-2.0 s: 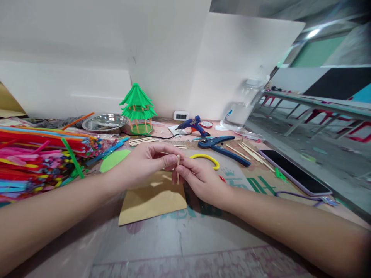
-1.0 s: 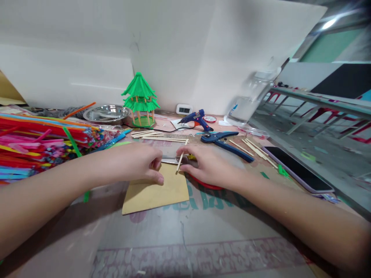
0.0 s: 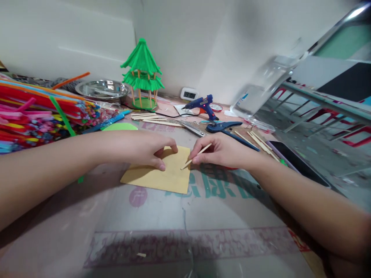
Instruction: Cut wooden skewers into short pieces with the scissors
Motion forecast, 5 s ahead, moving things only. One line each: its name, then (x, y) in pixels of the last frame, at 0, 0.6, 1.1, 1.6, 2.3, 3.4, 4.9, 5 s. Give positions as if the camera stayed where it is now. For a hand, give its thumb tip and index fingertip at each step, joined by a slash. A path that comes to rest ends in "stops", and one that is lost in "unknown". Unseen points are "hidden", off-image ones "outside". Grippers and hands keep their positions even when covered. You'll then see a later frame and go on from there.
short wooden skewer piece: (196, 156) (188, 160) (188, 155) (191, 151) (186, 159) (191, 157) (201, 137) (200, 139)
left hand: (164, 167)/(171, 154) (170, 174)/(173, 154) (170, 173)/(173, 154) (170, 173)/(172, 154) (172, 173)/(171, 157) (172, 172)/(173, 154) (178, 157)/(176, 155) (185, 151)/(185, 157)
right hand: (190, 162)/(193, 162) (195, 155)/(191, 161) (191, 152)/(189, 156) (194, 151)/(190, 151) (184, 157)/(181, 166) (186, 160)/(185, 167) (199, 129)/(200, 137) (198, 130)/(199, 137)

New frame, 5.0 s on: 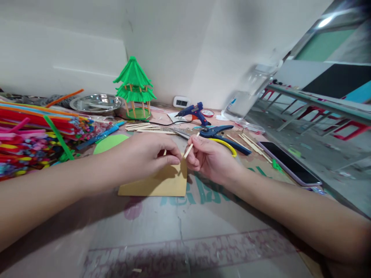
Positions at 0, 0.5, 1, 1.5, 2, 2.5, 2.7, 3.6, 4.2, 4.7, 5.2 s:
short wooden skewer piece: (191, 146) (190, 148) (191, 139) (190, 141) (191, 141) (181, 152) (181, 151) (179, 153) (179, 153) (178, 154) (186, 148)
wooden skewer: hidden hidden hidden hidden hidden hidden hidden (158, 124) (163, 128) (161, 129) (172, 100)
left hand: (177, 159)/(178, 164) (183, 160)/(182, 166) (167, 143)/(164, 147) (169, 149)/(172, 153) (176, 148)/(174, 151) (134, 118)/(138, 124) (133, 122)/(137, 127) (138, 126)/(140, 130) (147, 133)/(146, 135) (141, 133)/(142, 136) (149, 123)/(152, 129)
right hand: (189, 137)/(190, 145) (187, 140)/(188, 145) (190, 134)/(189, 139) (191, 135)/(190, 141) (185, 141)/(188, 143) (180, 141)/(181, 141) (179, 143)/(180, 143) (176, 147)/(177, 146) (176, 147)/(177, 146) (176, 149)/(176, 148) (186, 136)/(179, 135)

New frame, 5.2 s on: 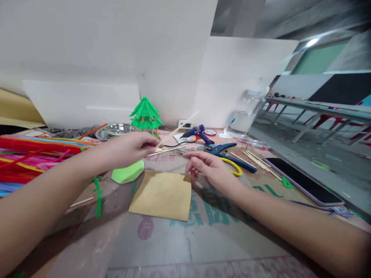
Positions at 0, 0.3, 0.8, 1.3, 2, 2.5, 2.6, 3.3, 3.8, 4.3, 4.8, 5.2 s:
scissors with red and yellow handles: (216, 161) (216, 161) (216, 161) (207, 164) (209, 151) (212, 169) (213, 171) (211, 169) (203, 166) (201, 169) stops
short wooden skewer piece: (190, 169) (185, 173) (175, 180) hidden hidden hidden hidden hidden hidden hidden hidden hidden
wooden skewer: (176, 130) (202, 152) (200, 153) (183, 146) (179, 118) (187, 108) (191, 113) (177, 131) (194, 126) (193, 134) stops
left hand: (158, 149)/(160, 153) (178, 175)/(179, 180) (187, 172)/(187, 178) (184, 162)/(180, 162) (169, 132)/(169, 140) (168, 126)/(172, 136) (171, 131)/(174, 140) (178, 138)/(180, 148) (176, 140)/(174, 154) (175, 147)/(180, 152) (174, 149)/(177, 155) (173, 150)/(176, 156)
right hand: (189, 158)/(183, 157) (214, 136)/(211, 144) (206, 143)/(202, 146) (221, 177)/(209, 161) (206, 157)/(201, 144) (195, 179)/(196, 161) (194, 183)/(195, 163) (202, 182)/(194, 165) (202, 176)/(187, 162) (200, 181)/(185, 166) (199, 181)/(182, 164) (200, 182)/(182, 166)

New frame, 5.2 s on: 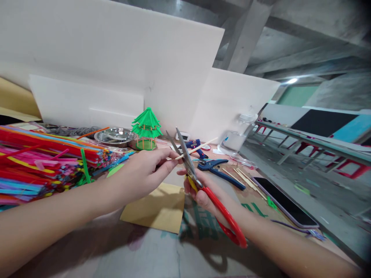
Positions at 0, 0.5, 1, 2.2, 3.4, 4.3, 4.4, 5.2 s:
wooden skewer: (192, 151) (192, 152) (186, 145) (196, 153) (196, 152) hidden hidden (172, 157)
left hand: (174, 161)/(175, 167) (173, 161)/(174, 168) (172, 157)/(171, 167) (173, 169)/(177, 169) (169, 172)/(175, 165) (175, 193)/(184, 189) (172, 196)/(177, 195) (172, 163)/(171, 171)
right hand: (197, 194)/(179, 177) (196, 193)/(179, 178) (184, 186)/(184, 188) (188, 196)/(184, 187) (186, 195)/(184, 189) (184, 179)/(186, 184) (186, 175)/(187, 177) (192, 183)/(184, 169)

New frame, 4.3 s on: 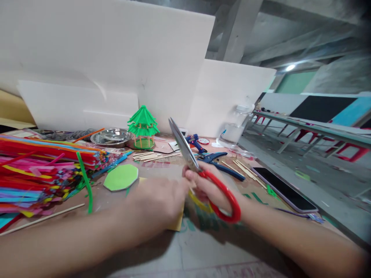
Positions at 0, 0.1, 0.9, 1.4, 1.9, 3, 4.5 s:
scissors with red and yellow handles: (198, 171) (196, 169) (190, 170) (188, 173) stops
wooden skewer: hidden hidden (169, 154) (168, 159) (166, 165) (183, 175) (198, 177)
left hand: (173, 189)/(182, 184) (171, 192)/(176, 191) (169, 160)/(169, 168) (172, 161)/(161, 174) (175, 168)/(158, 176) (178, 176)/(179, 184) (181, 169)/(182, 180)
right hand: (181, 175)/(184, 180) (183, 170)/(185, 173) (191, 178)/(183, 165) (190, 179)/(182, 166) (189, 179)/(181, 169) (185, 177)/(183, 176) (192, 178)/(185, 174)

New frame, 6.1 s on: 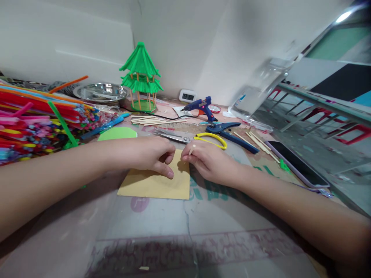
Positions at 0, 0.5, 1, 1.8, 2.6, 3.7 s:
yellow sandpaper sheet: (157, 175) (160, 179) (160, 179) (160, 179) (164, 179) (165, 177)
wooden skewer: (191, 151) (200, 144) (200, 144) (204, 142) (190, 162) (190, 154)
left hand: (173, 176)/(165, 165) (187, 164)/(185, 164) (189, 158)/(187, 166) (202, 205)/(180, 222) (173, 185)/(170, 172) (173, 188)/(165, 174)
right hand: (186, 158)/(186, 168) (196, 142)/(194, 148) (195, 141)/(194, 149) (203, 136)/(201, 145) (182, 165)/(183, 175) (184, 160)/(182, 169)

